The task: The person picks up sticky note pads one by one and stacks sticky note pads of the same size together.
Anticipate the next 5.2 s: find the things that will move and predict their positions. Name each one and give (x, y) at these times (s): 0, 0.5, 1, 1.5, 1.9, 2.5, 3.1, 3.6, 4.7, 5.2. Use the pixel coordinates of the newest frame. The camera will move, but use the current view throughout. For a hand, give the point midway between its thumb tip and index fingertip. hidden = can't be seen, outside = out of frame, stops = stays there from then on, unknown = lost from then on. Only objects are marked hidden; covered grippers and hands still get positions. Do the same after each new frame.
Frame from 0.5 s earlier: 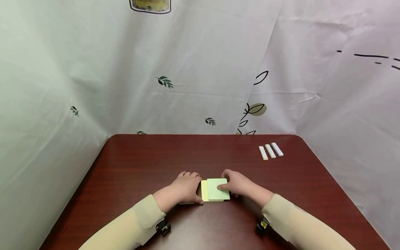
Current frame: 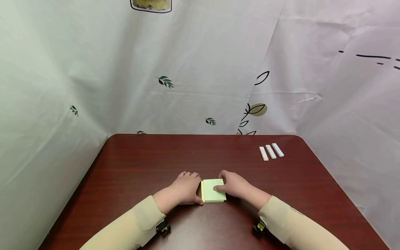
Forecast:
left hand: (199, 196) (198, 196) (199, 195) (202, 194) (202, 194) (202, 194) (198, 180) (183, 179) unknown
right hand: (214, 187) (213, 188) (212, 188) (212, 188) (212, 188) (212, 186) (221, 179) (230, 176) (251, 154) (260, 150)

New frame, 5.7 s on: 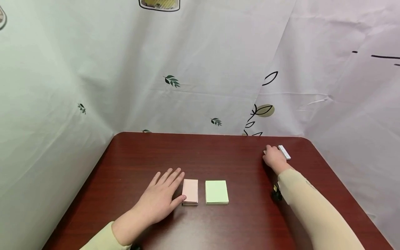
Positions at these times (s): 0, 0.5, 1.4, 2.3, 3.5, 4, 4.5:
narrow yellow sticky note pad: (268, 156) (262, 165) (244, 189) (243, 188) hidden (248, 187) (243, 189)
right hand: (266, 154) (259, 161) (240, 183) (240, 185) (243, 185) (243, 183) (238, 186)

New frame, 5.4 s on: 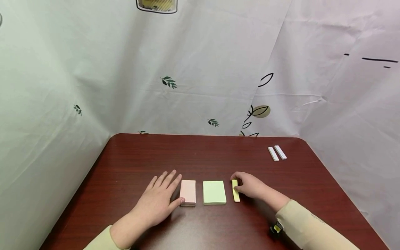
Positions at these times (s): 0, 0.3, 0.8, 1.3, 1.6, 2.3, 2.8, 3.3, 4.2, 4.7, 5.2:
right hand: (232, 187) (231, 186) (231, 187) (233, 180) (241, 178) (261, 175) (260, 176) (261, 176) (261, 177) (258, 176) (256, 163)

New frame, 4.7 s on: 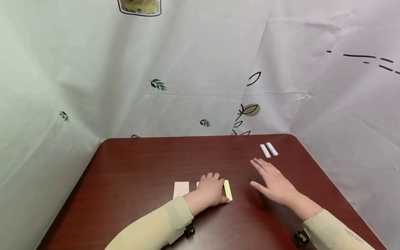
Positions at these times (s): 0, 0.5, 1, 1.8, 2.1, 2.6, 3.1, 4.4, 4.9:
narrow green sticky note pad: (266, 151) (266, 151) (266, 151) (264, 151) (263, 151) (258, 160) (249, 174) (239, 187) (238, 185)
right hand: (250, 173) (248, 161) (259, 149) (264, 150) (264, 149) (256, 156) (244, 172) (234, 185) (236, 185)

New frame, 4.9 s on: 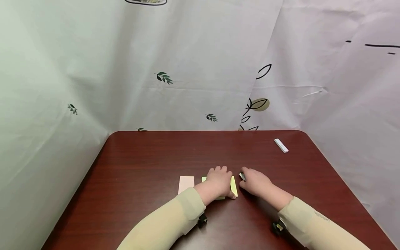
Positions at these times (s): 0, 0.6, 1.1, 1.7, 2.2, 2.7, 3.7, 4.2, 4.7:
narrow green sticky note pad: (244, 181) (246, 181) (243, 184) (243, 186) (242, 186) (242, 186) (242, 187) (239, 182) (237, 185)
right hand: (242, 182) (243, 180) (238, 181) (239, 183) (239, 182) (240, 186) (241, 182) (236, 177) (234, 181)

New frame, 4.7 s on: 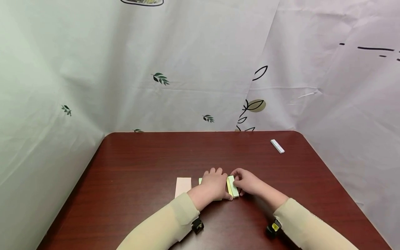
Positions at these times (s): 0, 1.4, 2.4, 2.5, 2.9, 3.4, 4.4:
right hand: (231, 182) (228, 183) (227, 183) (227, 183) (227, 182) (228, 182) (241, 172)

